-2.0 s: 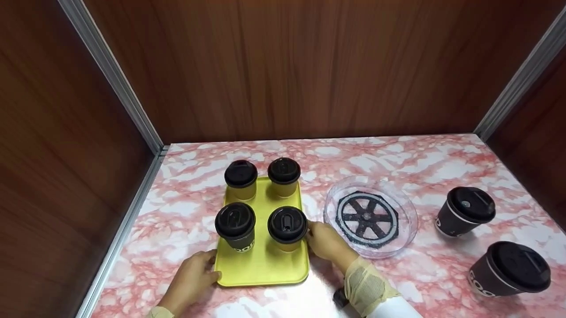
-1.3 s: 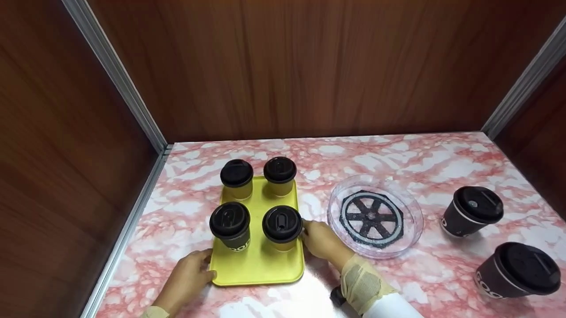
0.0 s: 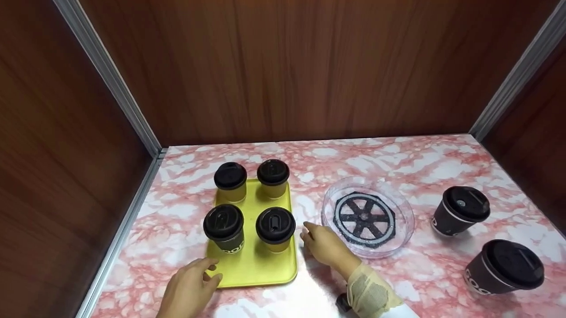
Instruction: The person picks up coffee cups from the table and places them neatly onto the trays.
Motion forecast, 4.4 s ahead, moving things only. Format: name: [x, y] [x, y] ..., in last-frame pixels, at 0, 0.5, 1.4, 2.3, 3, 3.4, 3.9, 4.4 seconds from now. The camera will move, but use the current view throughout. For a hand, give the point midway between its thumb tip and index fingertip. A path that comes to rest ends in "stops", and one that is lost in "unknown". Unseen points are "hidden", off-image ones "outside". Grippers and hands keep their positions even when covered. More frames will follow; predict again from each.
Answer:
left hand: [225, 265] [252, 265] [323, 254] [334, 222] [337, 220] [335, 219] [334, 219] [329, 221]
right hand: [306, 224] [314, 218] [378, 191] [420, 197] [418, 207] [412, 212] stops

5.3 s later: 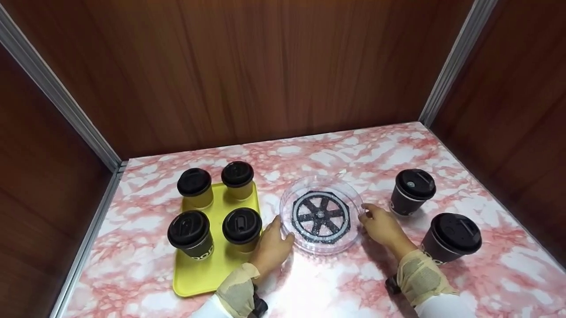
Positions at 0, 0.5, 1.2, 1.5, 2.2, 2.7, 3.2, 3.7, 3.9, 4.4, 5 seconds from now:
black lidded coffee cup: [450, 238] [450, 238] [450, 238] [450, 238] [450, 238] [450, 239] [452, 238] [450, 235] [449, 230] [441, 225] [418, 221]
right hand: [365, 205] [364, 206] [385, 199] [417, 200] [467, 210] [469, 218] [476, 224] [468, 219] [467, 216] [457, 210] [431, 205]

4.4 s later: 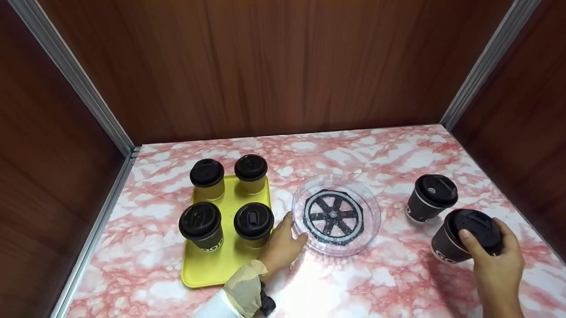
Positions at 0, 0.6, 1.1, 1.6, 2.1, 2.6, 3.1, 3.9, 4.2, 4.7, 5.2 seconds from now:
black lidded coffee cup: [464, 236] [440, 230] [421, 222] [399, 216] [380, 212] [365, 210] [351, 213] [344, 215] stops
right hand: [481, 221] [454, 214] [434, 208] [413, 202] [392, 197] [374, 195] [361, 197] [351, 200] stops

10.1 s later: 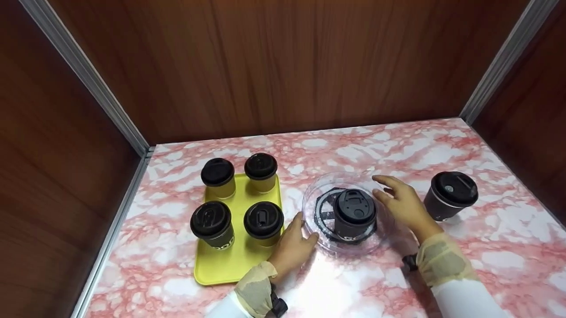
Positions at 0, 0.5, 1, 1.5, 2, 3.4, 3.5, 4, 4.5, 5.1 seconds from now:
right hand: [377, 181] [370, 172] [363, 168] [361, 171] [373, 177] [385, 189] [385, 189] [387, 192] [390, 197] [395, 205]

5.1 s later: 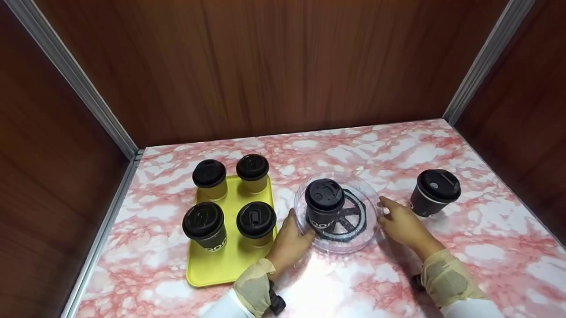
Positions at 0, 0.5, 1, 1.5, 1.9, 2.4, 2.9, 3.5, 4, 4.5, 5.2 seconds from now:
right hand: [384, 203] [383, 208] [379, 219] [384, 216] [377, 178] [370, 178] [373, 184] [378, 190] [382, 195] [384, 199] [385, 210]

